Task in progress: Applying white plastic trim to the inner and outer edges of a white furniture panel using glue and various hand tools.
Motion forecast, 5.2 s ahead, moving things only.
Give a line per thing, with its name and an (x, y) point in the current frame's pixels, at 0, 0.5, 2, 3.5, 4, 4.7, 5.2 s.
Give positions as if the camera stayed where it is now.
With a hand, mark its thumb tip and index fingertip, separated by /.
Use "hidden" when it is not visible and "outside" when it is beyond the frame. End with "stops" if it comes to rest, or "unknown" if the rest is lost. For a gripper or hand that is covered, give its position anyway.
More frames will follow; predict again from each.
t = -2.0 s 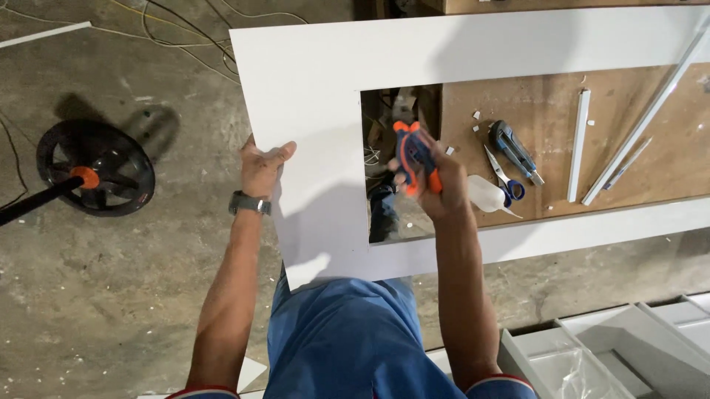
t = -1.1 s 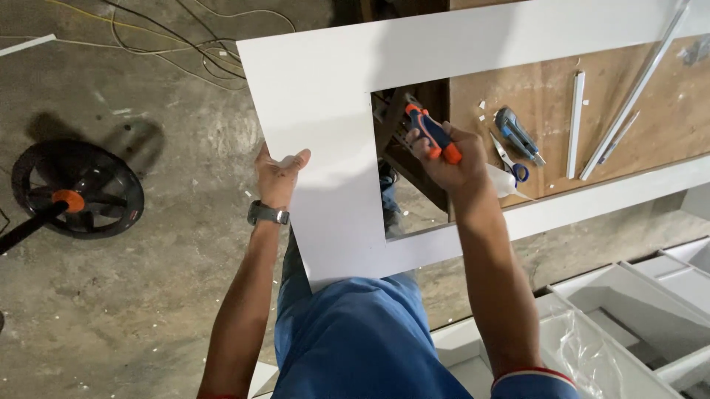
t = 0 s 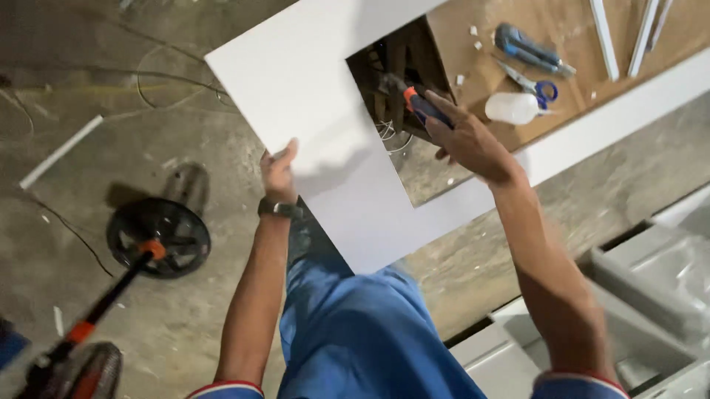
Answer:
orange and blue pliers: (419, 103) (476, 161) (455, 140) (476, 145) (457, 164) (461, 202) (463, 216)
white panel with rectangular cutout: (327, 155) (369, 159) (367, 179) (381, 183) (388, 169) (405, 157) (423, 152)
left hand: (294, 145)/(289, 132) (342, 85)/(372, 93) (350, 109)/(365, 131) (356, 113)/(367, 130) (379, 115)/(386, 132) (388, 111)/(395, 126) (393, 123)/(410, 108)
right hand: (431, 126)/(430, 99) (510, 167)/(492, 152) (453, 172)/(453, 148) (477, 160)/(472, 151) (460, 195)/(454, 183) (471, 227)/(459, 210) (477, 233)/(464, 224)

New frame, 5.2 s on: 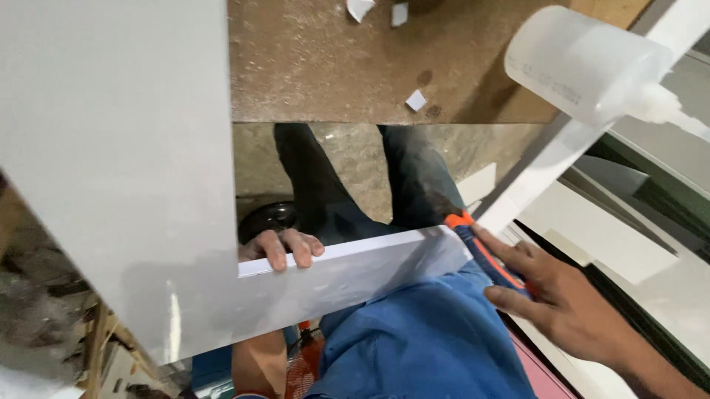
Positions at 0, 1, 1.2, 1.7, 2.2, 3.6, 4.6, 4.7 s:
orange and blue pliers: (472, 238) (395, 277) (392, 294) outside outside outside hidden hidden
white panel with rectangular cutout: (316, 294) (341, 286) (347, 283) (353, 271) (350, 231) (311, 241) (308, 219) (310, 218)
left hand: (252, 292)/(248, 278) (232, 256)/(278, 267) (234, 240)/(291, 244) (211, 302)/(261, 273) (186, 312)/(192, 257) (287, 217)/(232, 209) (246, 166)/(149, 200) (229, 169)/(143, 205)
right hand: (484, 291)/(482, 237) (415, 331)/(412, 258) (411, 339)/(409, 268) (407, 367)/(400, 276) (371, 332)/(341, 305) outside unknown

